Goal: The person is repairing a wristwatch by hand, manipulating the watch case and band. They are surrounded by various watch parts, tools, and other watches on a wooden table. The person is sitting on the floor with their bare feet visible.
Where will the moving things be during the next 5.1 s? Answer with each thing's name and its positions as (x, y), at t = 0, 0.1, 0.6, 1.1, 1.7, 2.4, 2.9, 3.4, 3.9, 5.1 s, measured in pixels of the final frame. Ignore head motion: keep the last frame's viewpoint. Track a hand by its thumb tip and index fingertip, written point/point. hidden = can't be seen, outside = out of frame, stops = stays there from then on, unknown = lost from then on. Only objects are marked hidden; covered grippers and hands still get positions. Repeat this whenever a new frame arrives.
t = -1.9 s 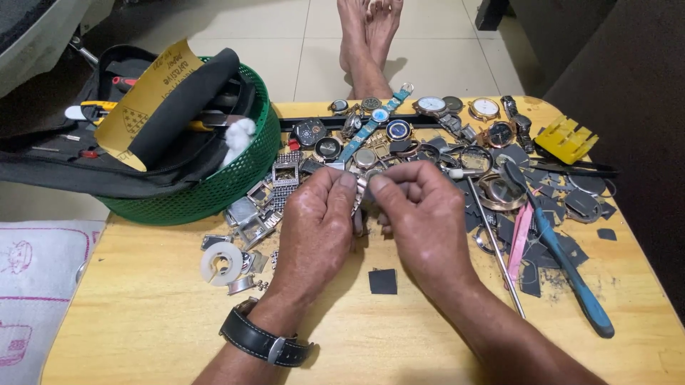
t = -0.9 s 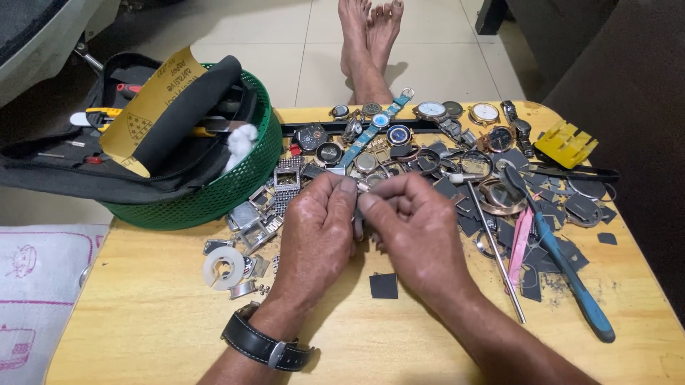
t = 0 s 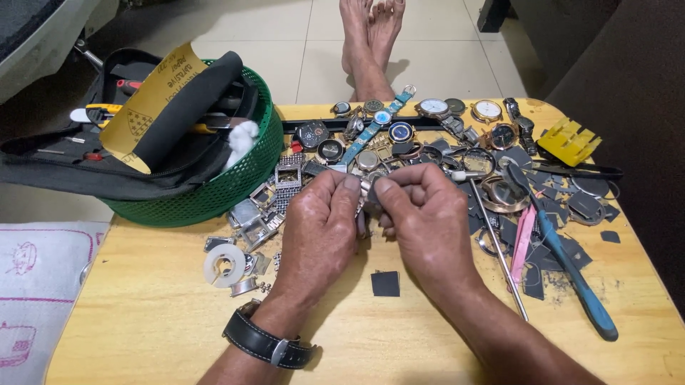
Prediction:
right hand: (386, 184)/(385, 181) (377, 195)/(377, 190) (382, 186)/(383, 183) (381, 190)/(380, 188) (380, 192)/(379, 187) (375, 199)/(375, 195) (372, 202)/(371, 198) (366, 210)/(369, 205) (367, 213)/(369, 208) (370, 200)/(367, 196)

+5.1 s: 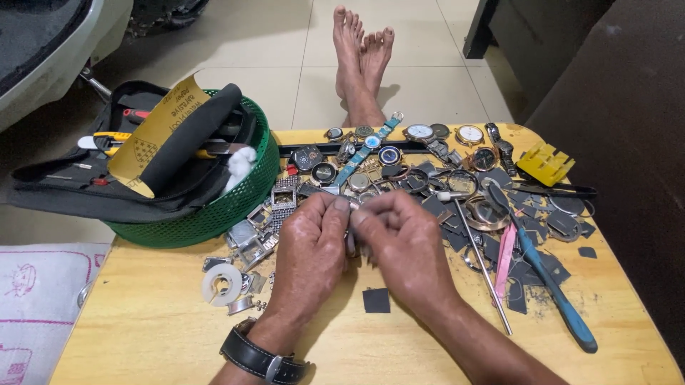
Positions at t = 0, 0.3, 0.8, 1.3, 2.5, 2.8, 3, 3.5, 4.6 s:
left hand: (337, 200)/(356, 214) (338, 201)/(358, 214) (335, 200)/(356, 217) (339, 207)/(357, 218) (339, 205)/(359, 215) (339, 205)/(359, 215) (339, 206)/(359, 216) (353, 210)/(371, 213) (349, 216)/(367, 218)
right hand: (363, 218)/(361, 215) (358, 220)/(358, 217) (361, 221)/(361, 217) (361, 220)/(361, 214) (369, 207)/(367, 204) (371, 208)/(368, 206) (372, 202)/(371, 198) (373, 207)/(373, 204) (376, 198)/(376, 197)

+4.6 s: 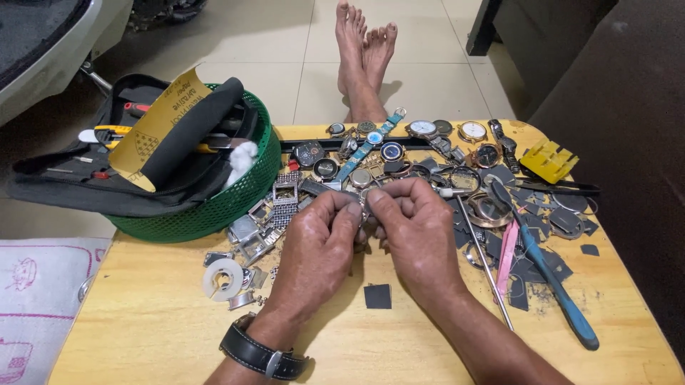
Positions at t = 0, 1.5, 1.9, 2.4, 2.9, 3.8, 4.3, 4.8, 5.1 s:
right hand: (378, 194)/(378, 193) (376, 202)/(374, 200) (374, 203)/(375, 202) (369, 206)/(368, 205) (374, 199)/(374, 198) (374, 200)/(375, 196) (377, 201)/(375, 198) (376, 199)/(375, 197) (375, 205)/(375, 201)

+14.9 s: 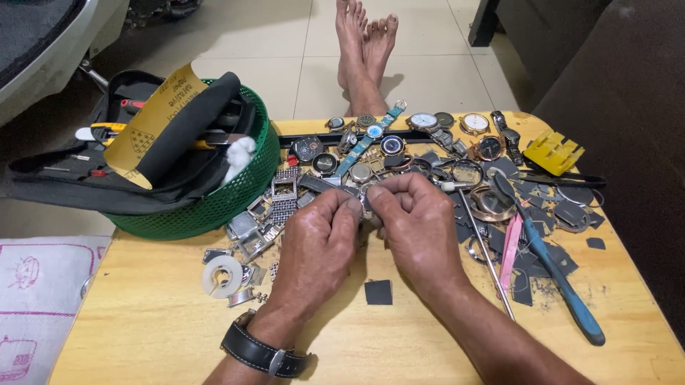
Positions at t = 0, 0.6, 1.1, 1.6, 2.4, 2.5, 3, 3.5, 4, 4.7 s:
left hand: (349, 205)/(369, 219) (349, 206)/(368, 217) (347, 205)/(368, 214) (348, 206)/(367, 216) (343, 208)/(365, 214) (343, 205)/(366, 212) (343, 204)/(365, 213) (339, 200)/(361, 212) (355, 207)/(376, 205) (352, 215)/(376, 211)

